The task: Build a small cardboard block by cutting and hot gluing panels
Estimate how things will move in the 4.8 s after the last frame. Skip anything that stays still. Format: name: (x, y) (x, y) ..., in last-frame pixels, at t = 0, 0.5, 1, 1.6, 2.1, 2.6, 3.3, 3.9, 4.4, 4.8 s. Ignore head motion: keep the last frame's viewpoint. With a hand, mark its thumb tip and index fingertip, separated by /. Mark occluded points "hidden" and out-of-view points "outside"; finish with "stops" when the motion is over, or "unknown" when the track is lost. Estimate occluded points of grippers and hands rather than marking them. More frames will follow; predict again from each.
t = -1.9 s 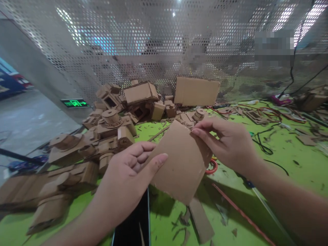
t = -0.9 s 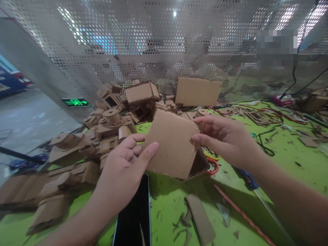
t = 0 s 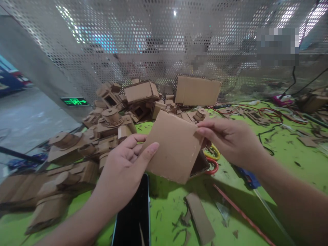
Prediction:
flat square cardboard panel: (174, 146) (173, 146) (160, 133) (168, 140) (168, 140) (168, 139) (158, 131) (167, 137) (168, 141) (155, 130)
left hand: (164, 142)/(157, 143) (163, 141)/(158, 140) (152, 132)/(144, 131) (155, 137)/(151, 135) (151, 137)/(147, 136) (153, 137)/(148, 136) (149, 132)/(140, 130) (155, 145)/(147, 142) (158, 152)/(151, 151) (146, 134)/(137, 133)
right hand: (198, 132)/(195, 135) (197, 134)/(197, 137) (201, 147)/(202, 146) (186, 151)/(191, 142) (187, 154)/(194, 155) (192, 144)/(191, 147) (199, 133)/(200, 135) (189, 141)/(198, 149) (189, 141)/(199, 153) (194, 187)/(197, 201)

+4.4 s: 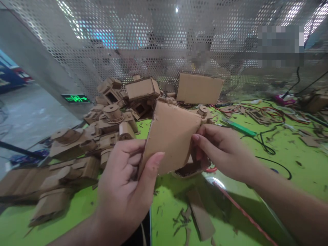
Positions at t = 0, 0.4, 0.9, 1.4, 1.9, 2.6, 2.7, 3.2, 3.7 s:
flat square cardboard panel: (170, 137) (156, 126) (170, 139) (152, 124) (147, 120) (152, 148) (152, 149) (152, 153) (131, 155)
open L-shaped cardboard box: (194, 164) (194, 164) (194, 164) (194, 164) (194, 164) (191, 144) (194, 140) (191, 134) (179, 153)
left hand: (160, 149)/(153, 147) (147, 130)/(138, 129) (159, 155)/(151, 150) (146, 128)/(136, 125) (138, 122)/(127, 119) (147, 135)/(146, 134) (147, 135)/(146, 133) (155, 137)/(150, 134) (176, 159)/(177, 139)
right hand: (191, 138)/(200, 150) (195, 184)/(198, 198) (193, 144)/(200, 160) (212, 127)/(216, 138) (200, 194)/(210, 193) (205, 135)/(203, 136) (208, 130)/(206, 131) (207, 128)/(203, 125) (205, 139)/(191, 136)

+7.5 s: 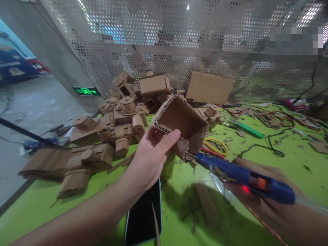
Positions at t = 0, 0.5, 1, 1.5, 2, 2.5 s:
blue hot glue gun: (243, 177) (242, 182) (248, 179) (254, 175) (264, 174) (275, 173)
left hand: (183, 131)/(169, 124) (179, 128)/(166, 125) stops

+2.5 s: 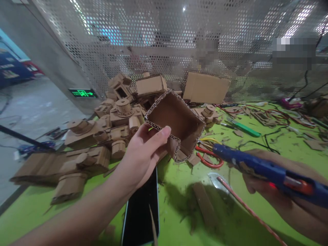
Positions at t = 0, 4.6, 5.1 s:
open L-shaped cardboard box: (175, 125) (183, 136) (179, 133)
left hand: (172, 128)/(164, 124) (183, 132)/(174, 124) (180, 130)/(168, 125)

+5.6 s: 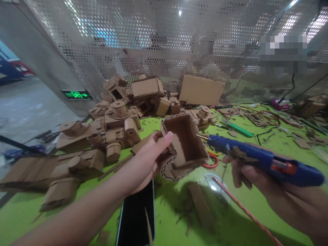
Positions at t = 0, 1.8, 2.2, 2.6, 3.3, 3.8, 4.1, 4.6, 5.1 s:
open L-shaped cardboard box: (182, 146) (183, 139) (184, 139) (185, 140) (190, 147) (192, 151) (191, 151) (190, 146) (188, 144)
blue hot glue gun: (262, 159) (238, 191) (242, 183) (248, 176) (258, 157) (263, 145) (262, 145) (258, 160) (253, 169)
left hand: (175, 132)/(176, 132) (172, 144)/(177, 138) (173, 145)/(179, 136) (173, 146)/(179, 137) (179, 147)/(185, 140) (181, 149)/(188, 142) (181, 150)/(187, 142) (178, 147)/(185, 139) (176, 146)/(183, 138)
right hand: (234, 165)/(234, 174) (209, 192)/(233, 211) (222, 187)/(232, 203) (222, 186)/(239, 196) (235, 168)/(238, 171) (236, 163)/(246, 177) (235, 158)/(252, 178) (230, 171)/(252, 192) (228, 179)/(253, 197)

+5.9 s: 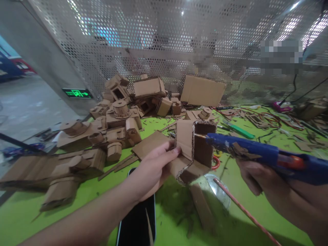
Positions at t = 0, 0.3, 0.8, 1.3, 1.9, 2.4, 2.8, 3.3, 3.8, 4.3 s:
blue hot glue gun: (260, 165) (261, 162) (273, 147) (270, 147) (276, 143) (279, 139) (285, 138) (280, 141) (284, 139) (283, 146)

